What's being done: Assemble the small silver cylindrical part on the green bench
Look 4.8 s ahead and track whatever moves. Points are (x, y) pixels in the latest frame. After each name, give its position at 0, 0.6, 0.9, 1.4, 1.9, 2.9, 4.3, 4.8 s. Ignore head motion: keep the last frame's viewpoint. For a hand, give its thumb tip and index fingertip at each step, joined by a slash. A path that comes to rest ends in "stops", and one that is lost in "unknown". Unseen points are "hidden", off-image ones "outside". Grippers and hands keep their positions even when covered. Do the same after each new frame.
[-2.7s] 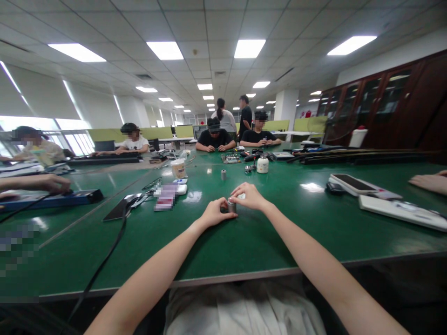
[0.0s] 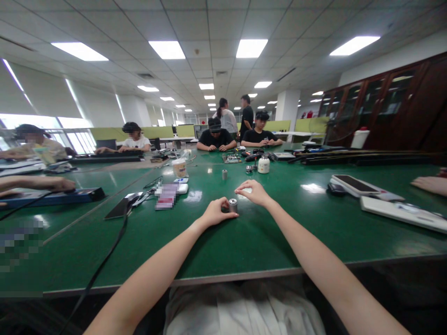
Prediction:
right hand: (236, 192)/(235, 191) (242, 204)/(241, 201) (238, 194)/(237, 194) (232, 198)/(230, 198) (231, 200)/(231, 200) (238, 198)/(238, 198) (232, 200)/(231, 199) (229, 200)/(235, 202)

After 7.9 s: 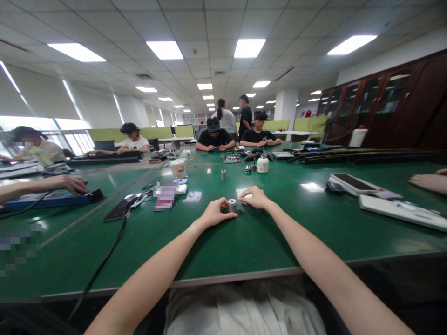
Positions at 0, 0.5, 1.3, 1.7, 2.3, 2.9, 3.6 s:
left hand: (237, 216)/(229, 209) (237, 216)/(230, 209) (237, 216)/(231, 208) (236, 203)/(236, 199) (227, 198)/(227, 197) (228, 197)/(229, 198) (231, 199)/(232, 199)
right hand: (239, 202)/(240, 200) (231, 198)/(230, 197) (231, 193)/(229, 191) (271, 182)/(270, 182) (267, 181)/(269, 182) stops

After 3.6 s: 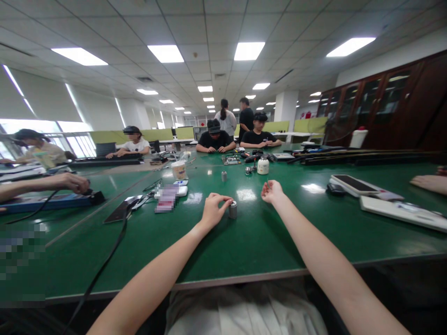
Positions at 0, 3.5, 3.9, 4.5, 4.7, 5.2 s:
left hand: (231, 201)/(232, 200) (233, 201)/(233, 201) (233, 202)/(233, 201) (222, 209)/(219, 206) (225, 202)/(224, 202) (232, 201)/(233, 201)
right hand: (268, 183)/(269, 183) (246, 179)/(244, 174) (237, 219)/(233, 205) (234, 218)/(232, 213) stops

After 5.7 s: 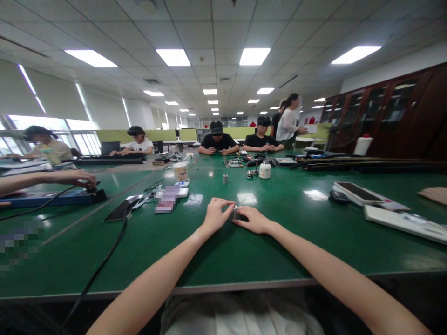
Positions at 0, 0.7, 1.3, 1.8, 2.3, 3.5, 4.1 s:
left hand: (233, 206)/(235, 204) (226, 201)/(227, 201) (217, 211)/(215, 206) (223, 205)/(224, 202) (236, 205)/(235, 201) stops

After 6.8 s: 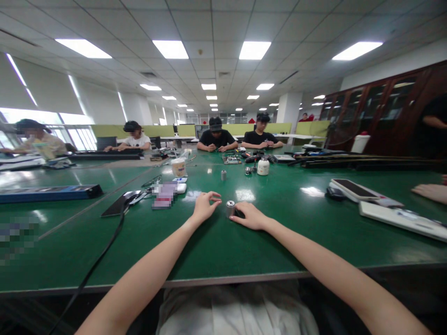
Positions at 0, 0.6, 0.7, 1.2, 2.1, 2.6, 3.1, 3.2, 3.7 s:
left hand: (221, 202)/(221, 197) (229, 197)/(229, 195) (231, 199)/(232, 197) (233, 202)/(232, 196) (223, 207)/(220, 198) (230, 199)/(225, 186) (230, 199)/(229, 190) stops

